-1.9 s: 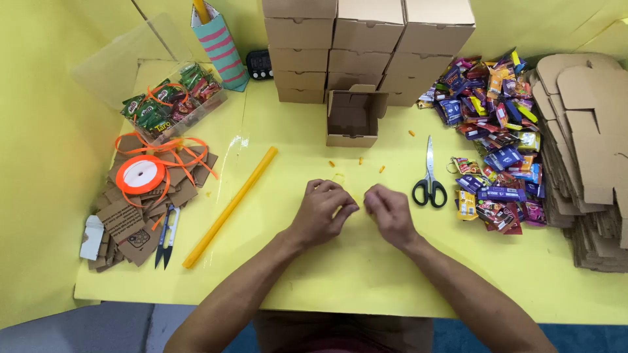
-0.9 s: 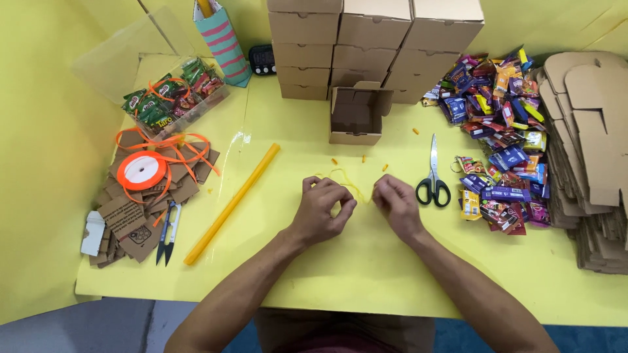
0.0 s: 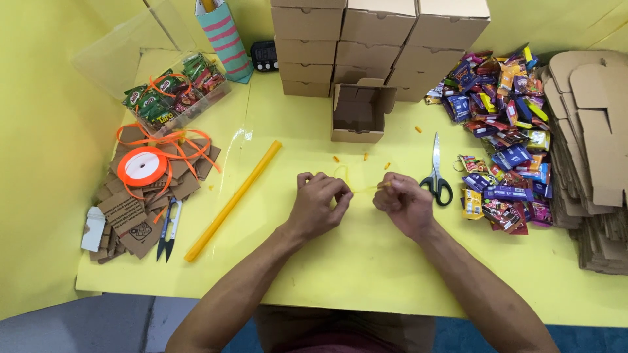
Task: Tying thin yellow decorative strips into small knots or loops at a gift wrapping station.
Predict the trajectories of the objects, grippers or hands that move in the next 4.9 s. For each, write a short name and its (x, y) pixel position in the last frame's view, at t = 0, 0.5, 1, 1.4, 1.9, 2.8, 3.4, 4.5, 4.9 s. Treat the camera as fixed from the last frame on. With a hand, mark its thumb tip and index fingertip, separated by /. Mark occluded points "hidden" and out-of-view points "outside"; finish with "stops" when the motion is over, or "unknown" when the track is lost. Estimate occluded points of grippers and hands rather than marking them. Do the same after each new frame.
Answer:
thin yellow paper strip: (361, 190) (360, 201) (359, 191) (336, 182) (348, 186) (356, 200) (368, 203) (352, 189) (359, 190)
left hand: (350, 195)/(347, 200) (367, 209)/(367, 176) (348, 189)/(350, 192) (299, 163)/(306, 164) (341, 186)/(346, 187) (340, 183)/(344, 184) (364, 202)/(363, 208) (354, 199)/(357, 198) (349, 194)/(354, 183)
right hand: (393, 182)/(392, 194) (370, 200)/(375, 211) (378, 187)/(382, 198) (388, 174)/(383, 187) (360, 200)/(350, 187) (378, 183)/(374, 179) (376, 187)/(373, 178) (349, 204)/(349, 192) (368, 187)/(370, 185)

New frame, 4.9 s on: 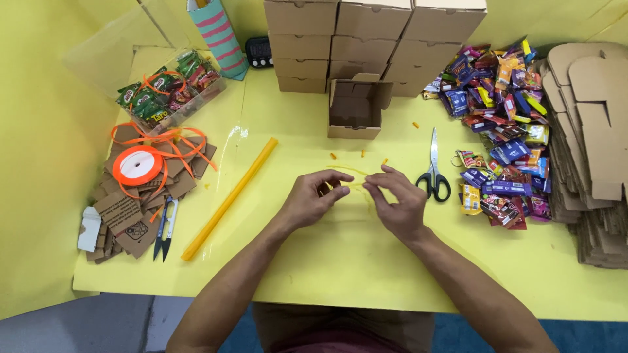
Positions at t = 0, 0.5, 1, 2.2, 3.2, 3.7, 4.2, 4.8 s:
thin yellow paper strip: (355, 186) (348, 181) (353, 186) (355, 186) (352, 188) (354, 188) (348, 201) (348, 201)
small rolled yellow paper strip: (415, 125) (415, 125) (415, 125) (415, 125) (415, 125) (415, 125) (415, 125) (374, 156)
left hand: (346, 191)/(350, 180) (319, 166)/(322, 143) (357, 199)/(356, 164) (360, 194)/(359, 188) (350, 187)/(348, 188) (328, 177)/(332, 172) (339, 179)/(343, 174) (340, 178)/(343, 168)
right hand: (364, 183)/(366, 181) (376, 172)/(377, 167) (355, 194)/(352, 193) (362, 192)/(367, 171) (354, 191)/(351, 180) (419, 174)/(399, 168) (418, 142)/(422, 127) (374, 157)/(373, 156)

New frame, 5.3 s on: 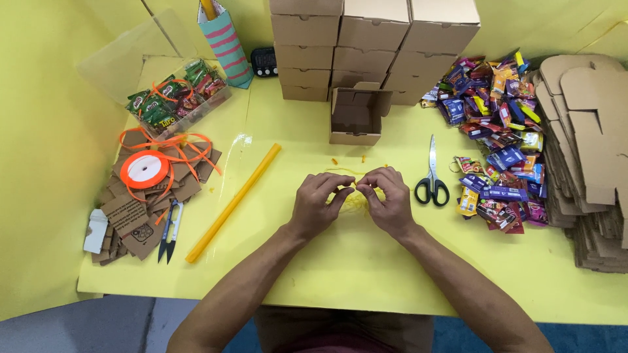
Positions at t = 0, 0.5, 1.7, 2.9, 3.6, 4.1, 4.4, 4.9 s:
left hand: (351, 187)/(355, 180) (350, 187)/(352, 187) (349, 193)/(348, 191) (341, 190)/(340, 188) (333, 183)/(333, 182) (350, 194)/(342, 168) (353, 198)/(354, 198) (347, 190)/(353, 187)
right hand: (357, 183)/(358, 187) (354, 186)/(357, 188) (354, 193)/(351, 190) (357, 198)/(362, 203) (357, 192)/(357, 203) (361, 194)/(364, 207) (360, 194)/(363, 208) (365, 192)/(361, 203)

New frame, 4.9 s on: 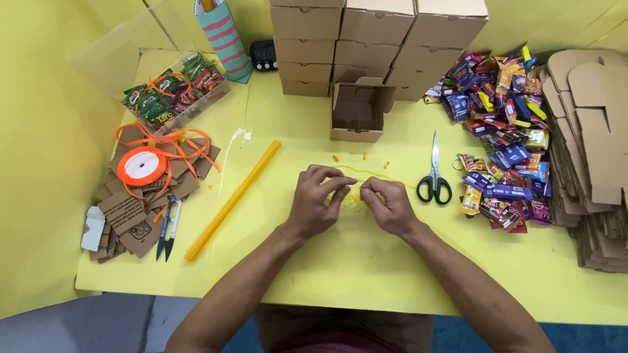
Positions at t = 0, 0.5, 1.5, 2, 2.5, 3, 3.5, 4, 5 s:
small rolled yellow paper strip: (359, 185) (358, 191) (357, 188) (354, 187) (354, 191) (362, 192) (351, 193) (345, 187) (357, 191)
left hand: (347, 186)/(353, 184) (353, 190)/(351, 182) (360, 191)/(358, 181) (344, 179)/(346, 181) (354, 185)/(354, 186) (329, 168)/(331, 169) (348, 183)/(349, 182) (307, 160)/(310, 163) (353, 187)/(349, 194)
right hand: (365, 189)/(361, 199) (361, 185)/(357, 195) (358, 185)/(358, 195) (367, 188)/(361, 198) (354, 198)/(346, 186) (375, 194)/(365, 193) (349, 198)/(344, 206) (358, 194)/(357, 206) (362, 192)/(362, 203)

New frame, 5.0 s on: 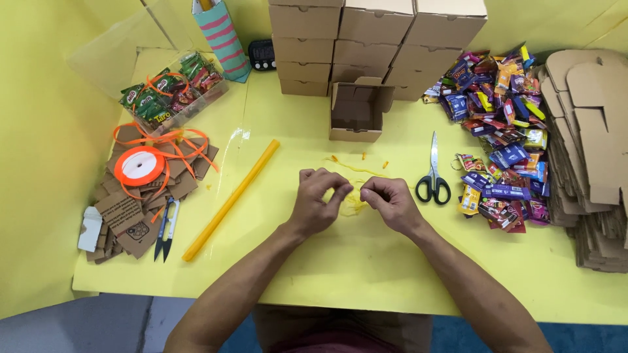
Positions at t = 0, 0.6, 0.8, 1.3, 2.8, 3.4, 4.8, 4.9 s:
left hand: (353, 186)/(349, 193) (337, 178)/(334, 159) (365, 198)/(362, 187) (348, 182)/(348, 189) (353, 186)/(352, 187) (333, 171)/(335, 177) (362, 195)/(362, 195) (357, 188)/(355, 190)

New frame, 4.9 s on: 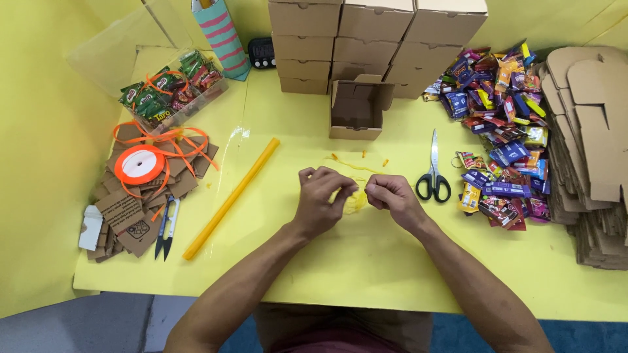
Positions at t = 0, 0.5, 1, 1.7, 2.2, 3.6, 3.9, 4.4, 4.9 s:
small rolled yellow paper strip: (362, 189) (364, 189) (359, 187) (362, 188) (358, 171) (364, 188) (356, 181) (362, 186) (361, 181)
left hand: (357, 187)/(355, 189) (345, 176)/(346, 177) (349, 179)/(351, 179) (358, 191)/(357, 192) (329, 166)/(330, 160) (360, 189)/(357, 193) (327, 167)/(331, 172) (358, 186)/(357, 190) (327, 165)/(322, 144)
right hand: (368, 186)/(374, 202) (374, 187)/(377, 199) (357, 195)/(370, 208) (373, 186)/(367, 192) (391, 165)/(391, 187) (368, 180)/(375, 202) (378, 174)/(384, 196) (366, 182)/(372, 203) (378, 171)/(383, 193)

